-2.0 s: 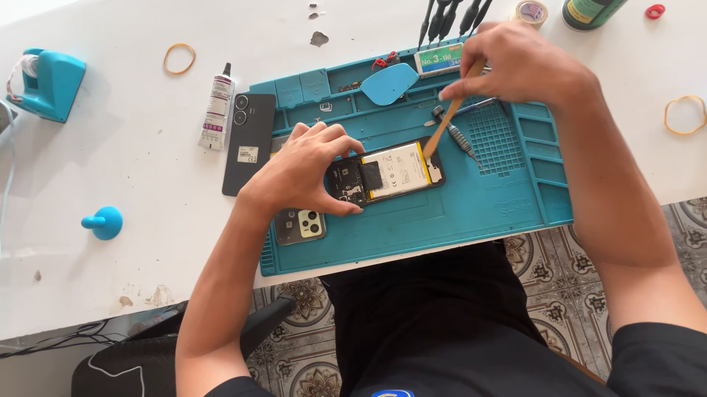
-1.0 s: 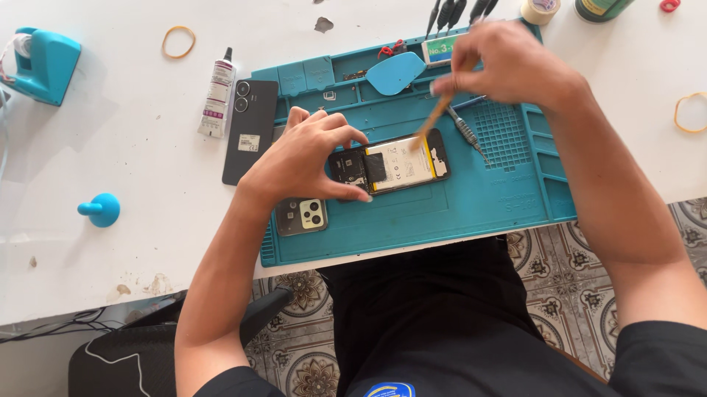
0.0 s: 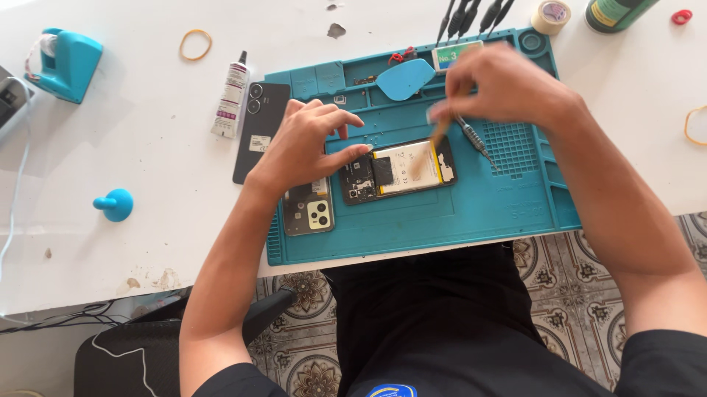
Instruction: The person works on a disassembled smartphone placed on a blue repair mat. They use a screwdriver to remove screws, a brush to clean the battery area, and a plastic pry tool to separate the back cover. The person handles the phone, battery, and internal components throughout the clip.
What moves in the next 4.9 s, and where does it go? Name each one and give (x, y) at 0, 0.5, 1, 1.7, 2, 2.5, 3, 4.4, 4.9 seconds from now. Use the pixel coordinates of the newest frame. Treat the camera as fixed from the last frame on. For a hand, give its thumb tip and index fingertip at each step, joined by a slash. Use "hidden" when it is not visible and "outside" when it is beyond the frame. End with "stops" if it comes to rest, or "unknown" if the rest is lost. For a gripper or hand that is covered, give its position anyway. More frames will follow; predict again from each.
opened black smartphone with exposed battery: (398, 170) (405, 161) (411, 154) (419, 149) (422, 146) (429, 142) (431, 144) (438, 130) (447, 123)
wooden toothbrush: (443, 125) (443, 108) (446, 112) (451, 125) (447, 95) (438, 109) (434, 109) (430, 110) (441, 89)
left hand: (367, 152)/(360, 128) (374, 148)/(366, 123) (381, 140)/(374, 113) (388, 131)/(379, 106) (391, 129)/(386, 102) (395, 118)/(392, 95) (392, 123)/(390, 85) (401, 100)/(388, 57) (408, 91)/(397, 50)
right hand: (435, 120)/(459, 100) (431, 109)/(457, 91) (437, 108)/(462, 92) (441, 114)/(469, 96) (434, 95)/(469, 84) (423, 111)/(461, 102) (418, 111)/(457, 101) (419, 107)/(460, 95) (436, 89)/(476, 83)

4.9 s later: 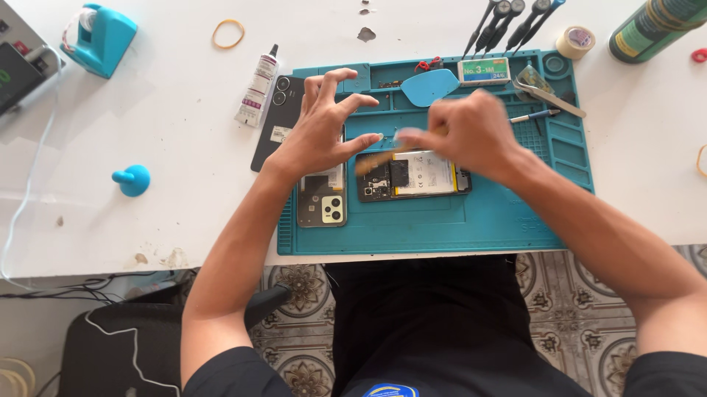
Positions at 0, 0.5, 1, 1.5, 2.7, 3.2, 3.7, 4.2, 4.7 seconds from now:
opened black smartphone with exposed battery: (412, 174) (415, 175) (415, 175) (415, 176) (420, 176) (458, 171) (477, 169) (491, 171) (490, 174)
wooden toothbrush: (409, 144) (419, 135) (426, 144) (422, 152) (433, 142) (467, 155) (483, 172) (508, 179) (509, 157)
left hand: (379, 144)/(373, 107) (382, 146)/(376, 111) (381, 150)/(377, 114) (381, 146)/(377, 114) (388, 147)/(385, 113) (429, 138)/(427, 103) (450, 136)/(444, 99) (462, 139)/(458, 101) (459, 146)/(453, 107)
right hand: (403, 145)/(440, 143) (412, 128)/(446, 134) (428, 123)/(450, 133) (421, 136)/(450, 140) (433, 123)/(448, 135) (473, 131)/(486, 140) (490, 142)/(507, 153) (516, 145)/(539, 155) (523, 127)/(545, 142)

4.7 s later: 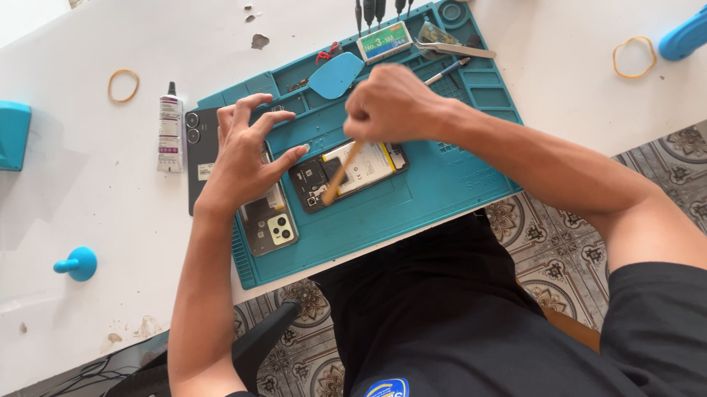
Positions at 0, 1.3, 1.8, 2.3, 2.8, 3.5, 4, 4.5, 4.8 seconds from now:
opened black smartphone with exposed battery: (348, 172) (350, 171) (350, 182) (341, 191) (343, 192) (344, 197) (349, 196) stops
wooden toothbrush: (355, 152) (363, 125) (382, 111) (390, 117) (392, 114) (356, 151) (345, 158) (356, 157) (366, 147)
left hand: (306, 155)/(290, 119) (311, 164)/(295, 129) (333, 191)/(325, 162) (324, 202)/(315, 179) (323, 200)/(315, 180) (319, 197)/(312, 182) (308, 198)/(302, 193) (314, 197)/(304, 189) (327, 217)/(313, 187)
right hand: (356, 121)/(381, 128) (362, 98)/(391, 108) (385, 80)/(409, 92) (383, 92)/(405, 92) (391, 88)/(407, 86) (344, 138)/(379, 136) (346, 156)/(367, 144) (350, 162)/(371, 149) (374, 147)/(400, 127)

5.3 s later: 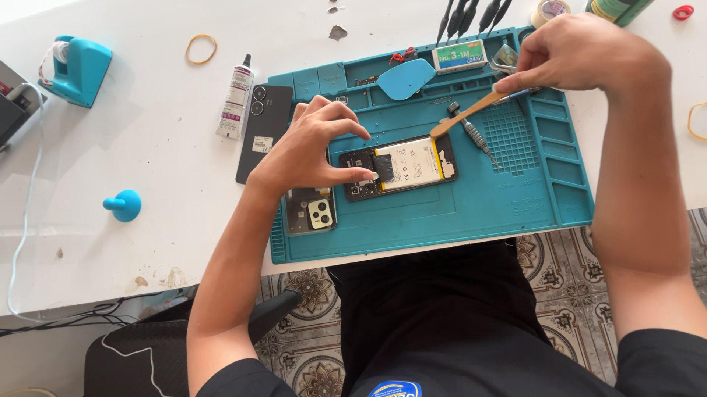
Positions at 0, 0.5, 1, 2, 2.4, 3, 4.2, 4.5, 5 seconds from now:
wooden toothbrush: (487, 100) (497, 92) (494, 94) (420, 147) (410, 160) (416, 155) (417, 156) (435, 143) (423, 148)
left hand: (371, 184)/(364, 145) (373, 193)/(370, 145) (369, 213)/(374, 151) (376, 175)/(371, 150) (370, 168)/(360, 144) (371, 155)/(362, 138) (377, 154)/(367, 134) stops
right hand: (499, 97)/(533, 77) (509, 82)/(540, 71) (502, 87)/(529, 80) (426, 140)/(449, 122) (418, 154)/(446, 142) (426, 146)/(471, 140) (427, 148)/(470, 145) (444, 137)/(484, 134) (432, 142)/(470, 138)

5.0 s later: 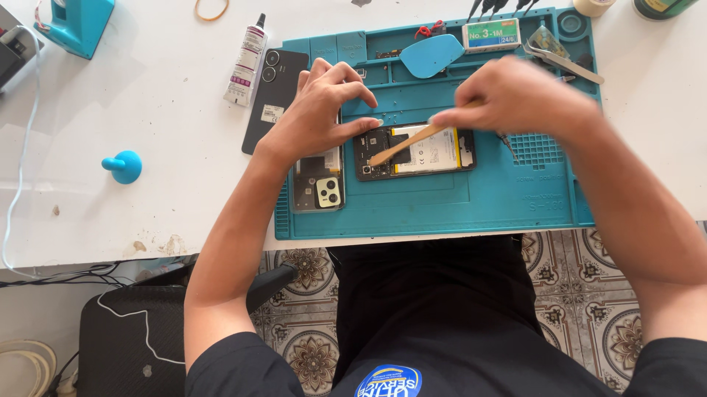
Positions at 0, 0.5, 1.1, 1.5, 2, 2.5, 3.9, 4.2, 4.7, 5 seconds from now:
opened black smartphone with exposed battery: (414, 151) (416, 150) (420, 145) (420, 145) (420, 145) (420, 145) (420, 145) (422, 139) (424, 136) (442, 119)
wooden toothbrush: (428, 131) (419, 133) (420, 121) (440, 82) (450, 68) stops
blue-handled blade pry tool: (563, 79) (563, 79) (563, 79) (563, 79) (563, 79) (563, 79) (525, 80) (518, 82) (561, 36) (491, 72)
left hand: (378, 132)/(372, 110) (380, 131)/(372, 109) (371, 103)/(367, 104) (378, 102)/(365, 93) (381, 100)/(371, 90) (387, 94)/(377, 86) (380, 178)/(367, 115) (384, 182)/(364, 111) (387, 162)/(376, 101) (429, 143)/(429, 60)
right hand: (438, 125)/(479, 125) (432, 128)/(471, 125) (433, 115)/(474, 119) (466, 59)/(485, 81) (533, 69)/(557, 62) (650, 273)/(649, 235) (541, 93)/(537, 68) (529, 94)/(532, 70) (585, 19)/(571, 15) (489, 137)/(473, 63)

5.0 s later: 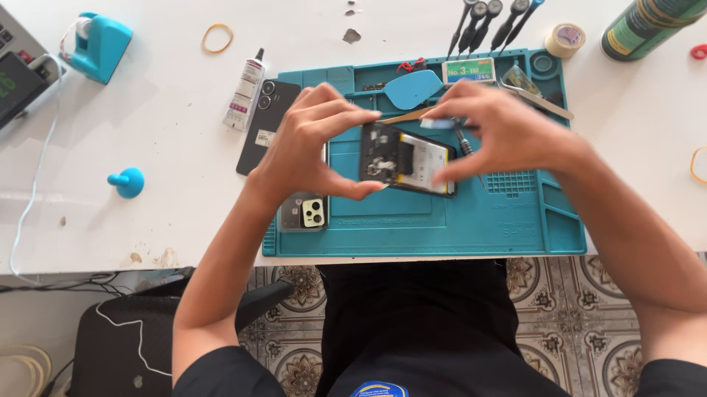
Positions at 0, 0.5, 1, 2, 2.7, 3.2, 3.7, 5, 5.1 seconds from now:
opened black smartphone with exposed battery: (409, 160) (414, 123) (380, 143) (387, 171) (386, 173) stops
blue-handled blade pry tool: (444, 124) (440, 119) (441, 116) (426, 98) (421, 124) (424, 134) (426, 137) (431, 140) (430, 142)
left hand: (381, 189)/(378, 119) (374, 102)/(423, 88) (329, 93)/(409, 97) (370, 102)/(422, 129) (370, 105)/(420, 135) (373, 106)/(420, 136) (373, 108)/(420, 139) stops
right hand: (437, 183)/(424, 118) (410, 140)/(410, 128) (426, 135)/(426, 130) (420, 111)/(429, 95) (411, 135)/(406, 120) (401, 141)/(403, 123) (396, 140)/(419, 147) stops

